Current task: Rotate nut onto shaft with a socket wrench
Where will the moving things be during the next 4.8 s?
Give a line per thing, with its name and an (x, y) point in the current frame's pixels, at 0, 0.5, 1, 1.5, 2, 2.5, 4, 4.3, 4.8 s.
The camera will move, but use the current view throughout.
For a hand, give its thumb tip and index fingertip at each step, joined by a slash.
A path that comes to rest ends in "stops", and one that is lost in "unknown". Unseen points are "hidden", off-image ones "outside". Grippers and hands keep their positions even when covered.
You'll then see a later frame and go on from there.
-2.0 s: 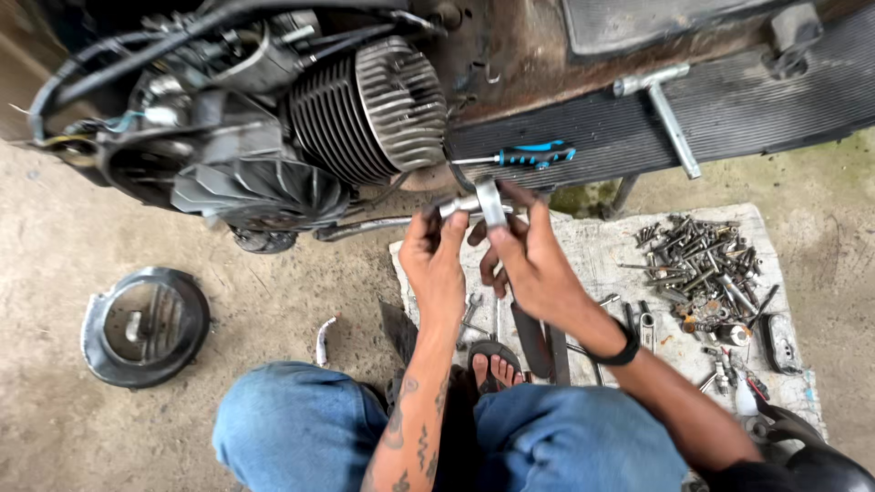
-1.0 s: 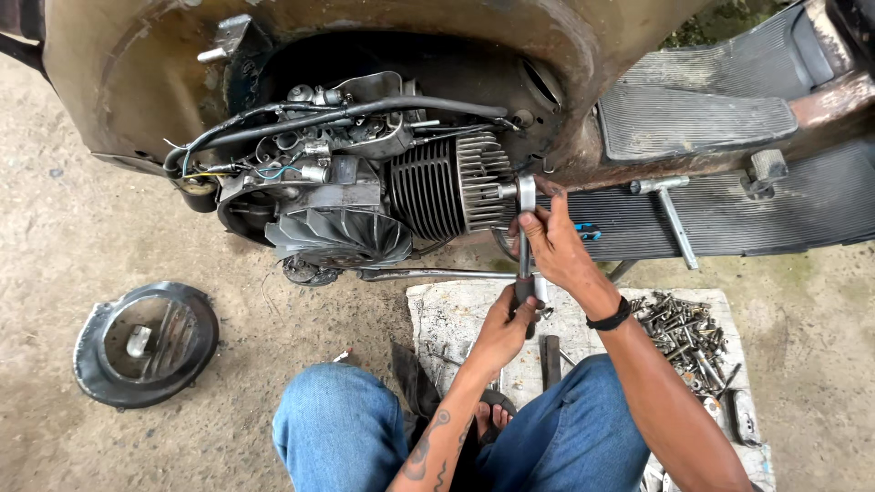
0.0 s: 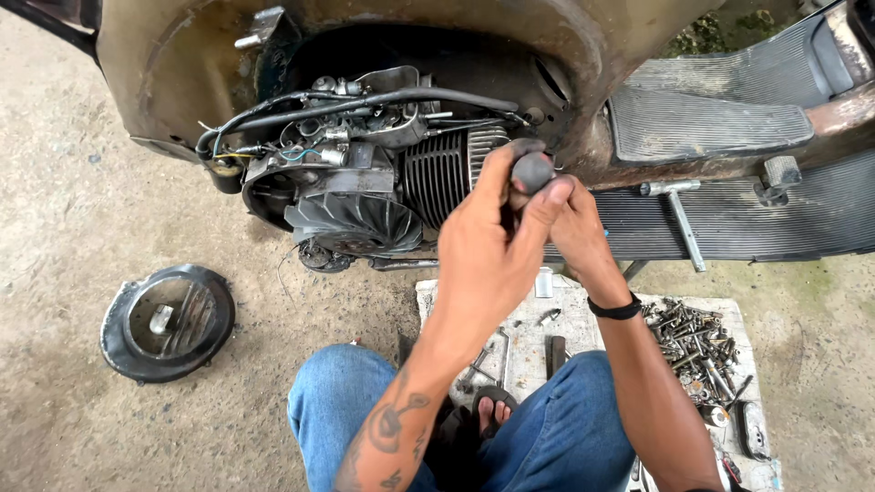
ratchet wrench with black and red grip: (532, 172) (531, 176) (525, 163) (537, 259) (534, 135) (540, 260) (533, 158) (542, 266) (536, 211)
left hand: (562, 188)/(541, 155) (578, 186)/(552, 141) (574, 167)/(559, 131) (552, 333)/(557, 316) (578, 122)/(553, 73) (573, 333)/(579, 319) (621, 133)/(590, 166) (577, 338)/(567, 337) (604, 198)/(578, 228)
right hand: (526, 186)/(533, 196) (541, 198)/(544, 175) (535, 192)/(545, 198) (520, 208)/(543, 150) (516, 194)/(535, 177) (533, 219)/(530, 164) (527, 199)/(533, 183) (540, 214)/(532, 161) (530, 203)/(535, 161)

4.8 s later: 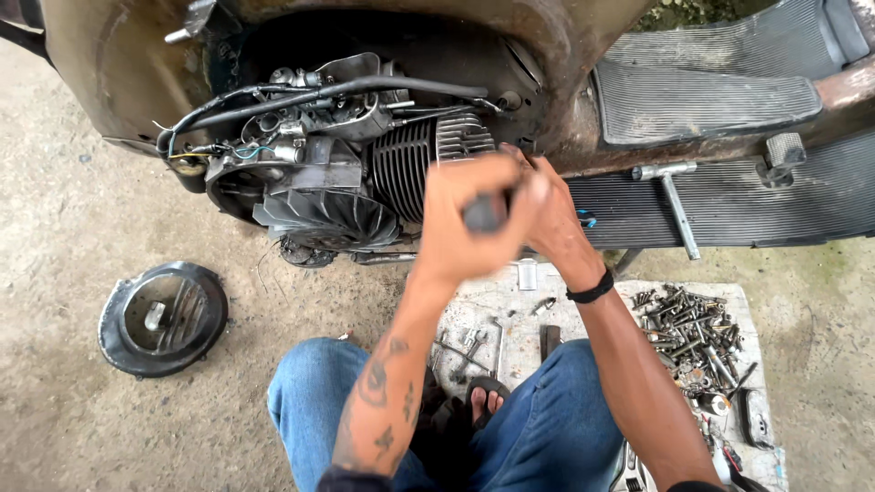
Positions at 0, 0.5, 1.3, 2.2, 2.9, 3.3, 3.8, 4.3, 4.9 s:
ratchet wrench with black and red grip: (492, 202) (511, 256) (505, 251) (494, 228) (503, 208) (510, 254) (506, 229) (511, 257) (496, 144)
left hand: (543, 190)/(520, 222) (545, 326)/(536, 326) (552, 305)/(527, 310) (548, 228)/(531, 237) (549, 205)/(534, 213) (556, 322)/(535, 310) (557, 235)/(540, 226) (547, 320)/(536, 305) (551, 160)/(532, 152)
right hand: (496, 192)/(501, 147) (515, 213)/(504, 151) (490, 205)/(506, 141) (497, 185)/(512, 163) (503, 193)/(507, 144) (516, 210)/(507, 146) (506, 198)/(507, 148) (494, 208)/(502, 142) (492, 184)/(503, 153)

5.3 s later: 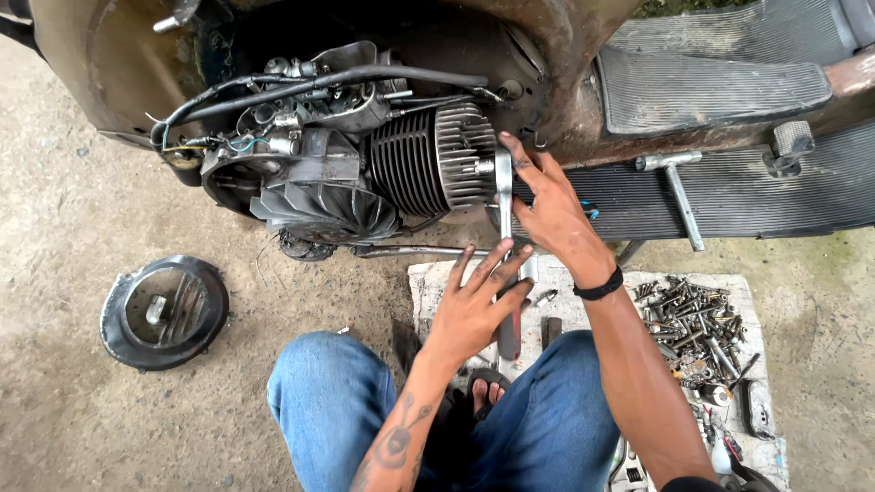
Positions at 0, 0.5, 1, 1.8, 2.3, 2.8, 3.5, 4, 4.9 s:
ratchet wrench with black and red grip: (506, 243) (491, 186) (506, 241) (504, 234) (506, 217) (507, 249) (498, 215) (510, 242) (507, 245)
left hand: (529, 297)/(531, 283) (528, 207)/(518, 179) (532, 297)/(532, 291) (562, 290)/(547, 247) (547, 242)/(537, 224) (531, 307)/(532, 292) (544, 233)/(536, 201) (557, 301)/(545, 259) (506, 274)/(532, 276)
right hand: (506, 198)/(503, 135) (495, 181)/(497, 162) (494, 193)/(492, 134) (487, 181)/(503, 132) (509, 186)/(500, 129) (491, 197)/(500, 129) (511, 203)/(509, 141) (487, 199)/(497, 134) (525, 184)/(504, 136)

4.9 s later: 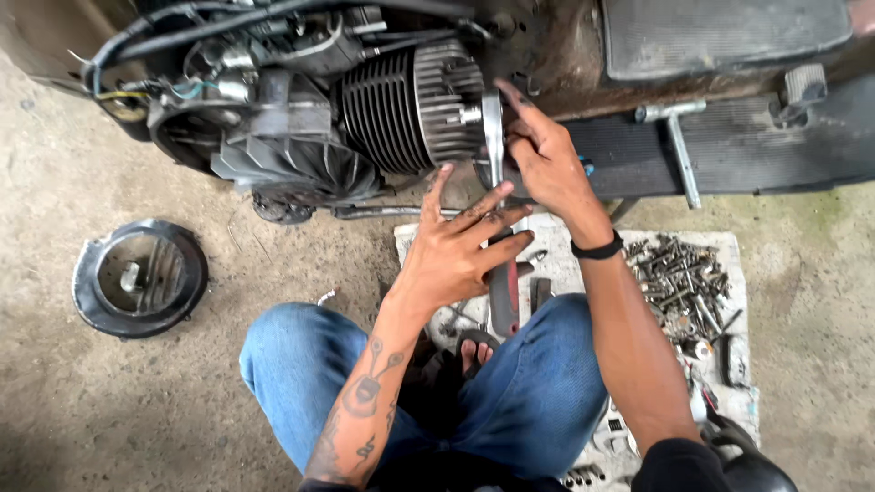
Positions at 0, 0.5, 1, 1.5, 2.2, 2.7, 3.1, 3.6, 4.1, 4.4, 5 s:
ratchet wrench with black and red grip: (499, 205) (492, 211) (526, 248) (477, 333) (491, 325) (516, 324) (637, 213) (696, 249) (683, 252) (674, 257) (637, 255)
slim chrome socket: (470, 115) (462, 122) (460, 244) (459, 315) (472, 302) hidden hidden hidden hidden hidden (527, 124)
wide chrome socket: hidden hidden hidden (460, 286) (460, 286) (460, 286) (460, 286) (480, 291) (538, 163) (569, 145) (570, 169)
blue and black screwdriver: (585, 165) (585, 165) hidden hidden hidden hidden hidden (658, 152) (655, 146) (656, 144) (662, 156)
left hand: (497, 237)/(525, 240) (479, 224)/(528, 214) (479, 252)/(472, 223) (451, 300)/(461, 310) (456, 283)/(475, 303) (446, 282)/(442, 285) (470, 294)/(452, 285) (489, 295)/(473, 300) (542, 179)/(529, 167) (568, 156)/(553, 139) (562, 182)/(561, 160)
right hand: (519, 136)/(496, 80) (479, 117)/(487, 122) (501, 217)/(505, 214) (474, 307)/(464, 299) (487, 302)/(480, 290) (505, 327)/(503, 308) (569, 178)/(582, 178) (659, 191)/(685, 174) (644, 185)/(696, 159) (636, 185)/(689, 161) (623, 158)/(611, 169)

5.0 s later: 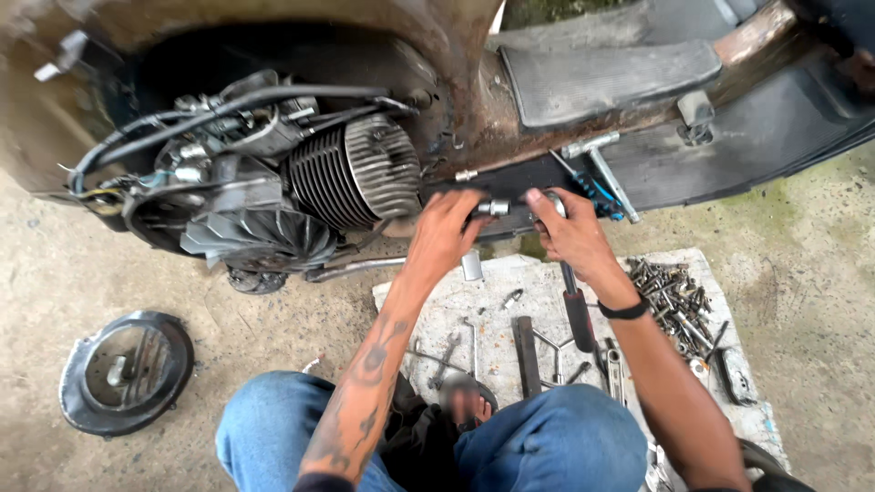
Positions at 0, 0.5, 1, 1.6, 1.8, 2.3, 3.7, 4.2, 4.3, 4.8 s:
ratchet wrench with black and red grip: (567, 273) (431, 323) (430, 312) (437, 286) (438, 281) (419, 294) (483, 217) (461, 205) (460, 205) (449, 213)
wide chrome socket: (495, 208) (408, 254) (394, 257) (398, 255) (395, 255) (386, 261) (456, 153) (437, 138) stops
left hand: (491, 220)/(485, 201) (401, 248)/(404, 239) (393, 262)/(397, 247) (403, 264)/(410, 253) (397, 262)/(407, 258) (397, 265)/(398, 265) (474, 177)/(479, 176) (447, 239)/(447, 235) (452, 243)/(453, 236) (458, 231)/(461, 243)
right hand: (533, 191)/(529, 202) (455, 269)/(431, 231) (450, 268)/(431, 243) (447, 260)/(428, 243) (443, 260)/(426, 246) (422, 249)/(401, 238) (470, 184)/(486, 157) (460, 155)/(474, 130) (457, 157)/(471, 134) (444, 163)/(451, 153)

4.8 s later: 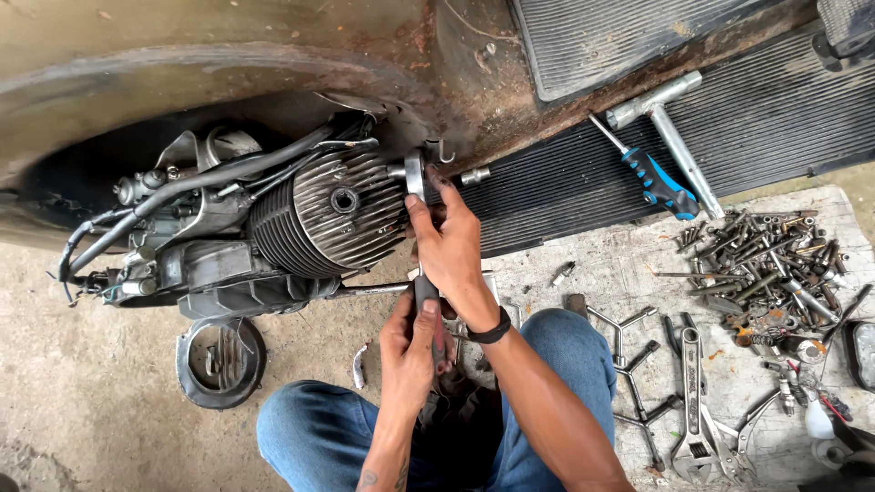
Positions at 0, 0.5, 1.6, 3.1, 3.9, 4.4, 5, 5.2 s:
ratchet wrench with black and red grip: (425, 267) (430, 251) (403, 269) (424, 272) (404, 275) (427, 277) (448, 280) (418, 270)
wide chrome socket: (396, 172) hidden hidden hidden hidden hidden (403, 182) (354, 177)
left hand: (433, 300)/(445, 301) (466, 321)/(463, 316) (421, 354)/(409, 342) (460, 353)/(445, 331) (408, 388)/(413, 348) (450, 345)/(433, 314) (472, 339)/(458, 313) (465, 334)/(437, 309)
right hand: (412, 201)/(427, 172) (402, 204)/(406, 167) (421, 209)/(402, 176) (402, 199)/(406, 197) (390, 192)/(399, 187) (411, 203)/(407, 210) (426, 227)/(427, 204) (397, 218)/(396, 196)

